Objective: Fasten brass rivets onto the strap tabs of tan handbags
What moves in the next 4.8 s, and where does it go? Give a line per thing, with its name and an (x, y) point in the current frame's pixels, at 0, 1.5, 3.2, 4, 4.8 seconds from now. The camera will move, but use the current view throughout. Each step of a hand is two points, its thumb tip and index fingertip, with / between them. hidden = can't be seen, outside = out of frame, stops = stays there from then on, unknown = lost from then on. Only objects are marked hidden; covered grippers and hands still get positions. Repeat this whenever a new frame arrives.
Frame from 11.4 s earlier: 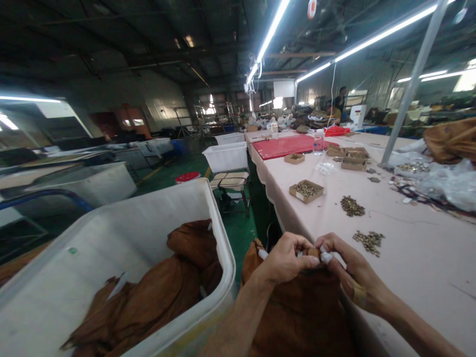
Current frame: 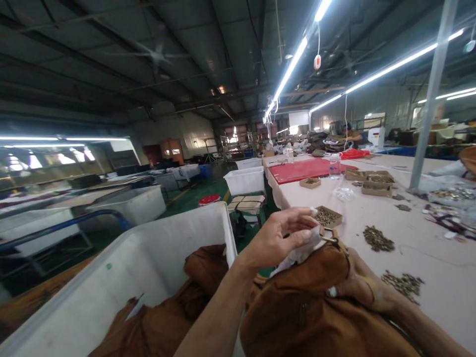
tan handbag: (312, 312) outside hidden outside (322, 336)
left hand: (316, 237)/(319, 216) (283, 269)/(295, 243) (190, 316)/(224, 309) (322, 339)/(330, 350) (304, 304)/(306, 312)
right hand: (329, 288)/(315, 275) (346, 278)/(328, 268) outside/(287, 330) outside (368, 244)/(377, 248)

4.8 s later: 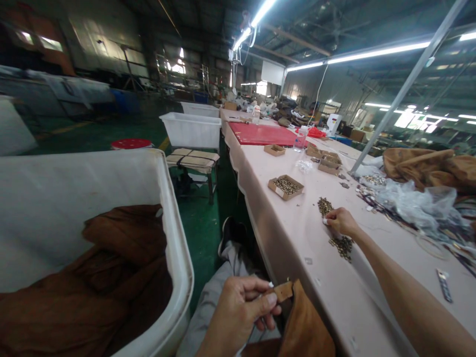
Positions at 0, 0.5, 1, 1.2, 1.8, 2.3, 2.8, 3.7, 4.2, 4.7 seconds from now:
tan handbag: (301, 329) (298, 306) (300, 317) (301, 322) (300, 342) (303, 346) (304, 352) outside outside outside
right hand: (323, 219)/(328, 222) (324, 222)/(332, 226) (322, 219)/(327, 224) (324, 219)/(328, 224) (328, 221)/(332, 225) (326, 218)/(331, 223) (324, 218)/(328, 221) (332, 230)/(333, 229) (341, 233)/(340, 233) (342, 237)/(343, 239)

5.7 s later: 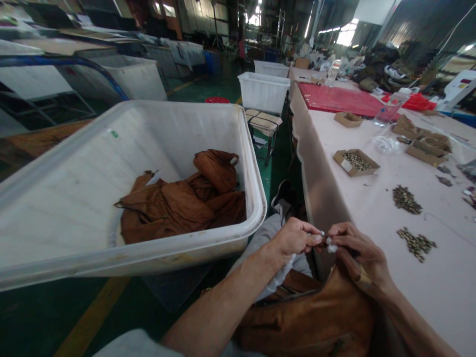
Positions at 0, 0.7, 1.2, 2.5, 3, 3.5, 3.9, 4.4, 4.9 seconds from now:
tan handbag: (316, 315) (315, 320) (323, 333) (335, 335) (346, 310) (344, 301) (325, 315) (323, 324) (323, 324)
brass rivet cap: hidden hidden hidden hidden hidden hidden (425, 255) (361, 258) (363, 259)
left hand: (326, 241)/(325, 240) (327, 245)/(330, 245) (332, 247)/(336, 248) (356, 260)/(347, 258) (364, 248)/(358, 248) (363, 248)/(357, 248) (367, 263)/(357, 257) (359, 271)/(360, 271) (361, 273)/(360, 271)
right hand: (337, 247)/(331, 246) (335, 251)/(338, 253) (341, 249)/(349, 246) (360, 257)/(361, 261) (455, 238)/(448, 232) (421, 247)/(426, 250) (422, 261)/(432, 270) (383, 271)/(374, 269) (378, 270)/(375, 273)

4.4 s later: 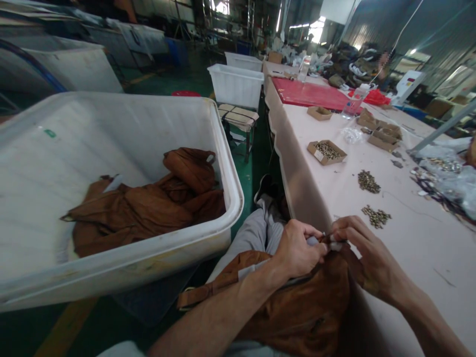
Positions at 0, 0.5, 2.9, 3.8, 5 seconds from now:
tan handbag: (297, 302) (297, 303) (289, 323) (295, 259) (269, 282)
left hand: (327, 250)/(328, 249) (328, 251)/(328, 249) (305, 243)/(305, 240) (307, 213)/(300, 227) (293, 225)/(289, 227)
right hand: (345, 245)/(337, 244) (340, 245)/(339, 248) (406, 231)/(392, 227) (365, 185)/(367, 187) (354, 192)/(358, 196)

